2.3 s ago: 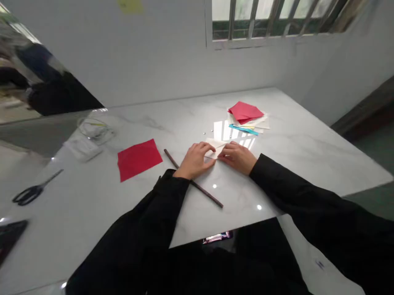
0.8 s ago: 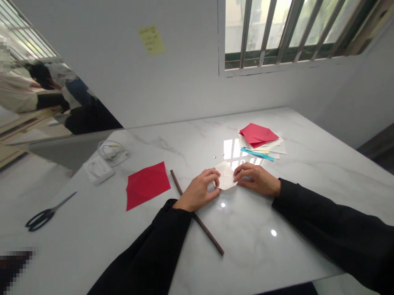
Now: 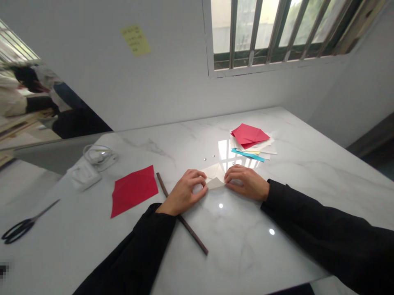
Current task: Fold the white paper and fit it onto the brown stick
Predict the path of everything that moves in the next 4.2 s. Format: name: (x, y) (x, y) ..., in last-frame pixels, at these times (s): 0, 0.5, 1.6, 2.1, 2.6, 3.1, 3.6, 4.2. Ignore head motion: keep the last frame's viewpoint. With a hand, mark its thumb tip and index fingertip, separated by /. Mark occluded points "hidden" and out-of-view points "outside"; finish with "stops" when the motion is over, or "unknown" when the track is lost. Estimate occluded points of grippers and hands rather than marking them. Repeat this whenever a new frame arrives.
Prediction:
left hand: (207, 187)/(205, 191) (207, 193)/(207, 190) (209, 193)/(207, 195) (209, 188)/(208, 190) (209, 191)/(210, 189) (211, 188)/(210, 191) (215, 193)/(221, 178) (214, 186)/(217, 183)
right hand: (226, 184)/(226, 187) (226, 185)/(226, 189) (226, 190)/(217, 183) (227, 185)/(218, 180) (228, 181)/(219, 179) (229, 183)/(220, 180) (228, 185)/(219, 182) (229, 184)/(231, 185)

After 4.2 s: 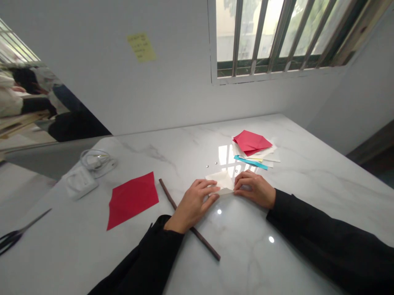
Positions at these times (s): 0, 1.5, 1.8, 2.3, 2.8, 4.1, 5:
white paper: (222, 182) (222, 183) (224, 184) (222, 189) (222, 194) (218, 185) (219, 189)
left hand: (218, 194)/(221, 191) (222, 192)/(219, 191) (225, 194)/(222, 184) (225, 195)/(224, 181) (224, 204)/(224, 187) (216, 195)/(220, 193) (219, 204)/(221, 200)
right hand: (233, 192)/(235, 194) (232, 190)/(236, 193) (233, 189)/(236, 191) (228, 191)/(220, 186) (229, 197)/(222, 193) (227, 192)/(225, 194) (228, 193)/(230, 196)

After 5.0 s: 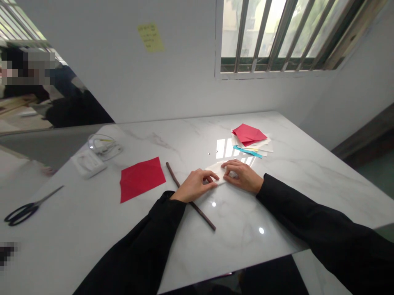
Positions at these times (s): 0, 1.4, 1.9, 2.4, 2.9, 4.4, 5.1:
left hand: (217, 184)/(219, 181) (212, 178)/(212, 178) (215, 170)/(219, 166) (216, 172)/(220, 167) (209, 173)/(217, 167) (216, 170)/(221, 164) (230, 195)/(216, 173)
right hand: (225, 176)/(227, 179) (223, 174)/(222, 171) (222, 174)/(219, 167) (223, 170)/(223, 170) stops

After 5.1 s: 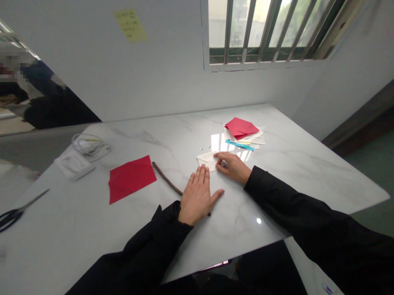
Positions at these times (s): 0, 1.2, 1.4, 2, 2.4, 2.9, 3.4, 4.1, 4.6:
white paper: (207, 161) (210, 160) (208, 159) (206, 165) (205, 166) (192, 155) (185, 154) (201, 160) (206, 162)
left hand: (223, 189)/(209, 169) (218, 179)/(214, 162) (219, 180)/(213, 163) (203, 165)/(196, 159) (207, 168)/(201, 158) (194, 157)/(190, 152) (187, 155)/(182, 151) (202, 161)/(199, 158) (207, 163)/(204, 161)
right hand: (217, 165)/(218, 167) (221, 162)/(215, 163) (217, 167)/(211, 165) (217, 167)/(212, 169) (218, 168)/(212, 168) (227, 149)/(225, 149) (229, 148)/(229, 149) (224, 150)/(227, 152) (222, 151)/(222, 153)

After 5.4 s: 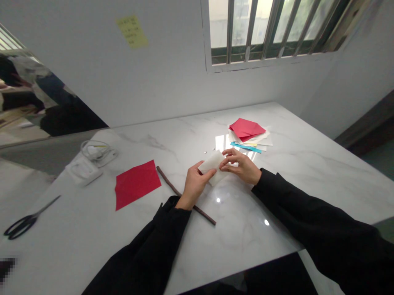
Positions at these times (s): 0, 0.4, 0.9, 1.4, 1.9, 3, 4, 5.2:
right hand: (219, 169)/(219, 169) (220, 170)/(219, 169) (219, 169)/(219, 170) (218, 168)/(220, 169) (218, 169)/(220, 171) (217, 167)/(226, 162) (217, 168)/(219, 167) (217, 169)/(218, 169)

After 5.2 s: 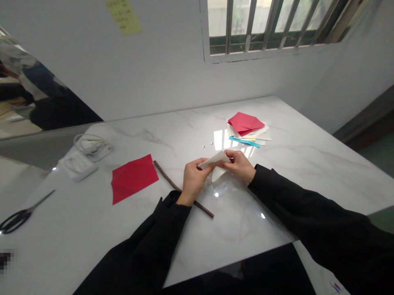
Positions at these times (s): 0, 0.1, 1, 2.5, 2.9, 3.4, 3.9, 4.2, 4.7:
white paper: (217, 162) (217, 162) (214, 160) (221, 170) (228, 163) (234, 166) (234, 166) (234, 167) (229, 170)
brown stick: (180, 191) (180, 191) (180, 191) (186, 215) (198, 211) (199, 206) stops
left hand: (219, 162)/(215, 164) (218, 162)/(215, 165) (216, 163)/(210, 152) (200, 169)/(200, 154) (221, 176)/(220, 158) (217, 186)/(220, 159) (221, 197)/(223, 163) (224, 198)/(225, 163) (226, 203)/(224, 166)
right hand: (215, 164)/(216, 163) (215, 163)/(216, 162) (214, 166)/(211, 161) (220, 170)/(220, 168) (225, 167)/(226, 163) (229, 168)/(229, 164) stops

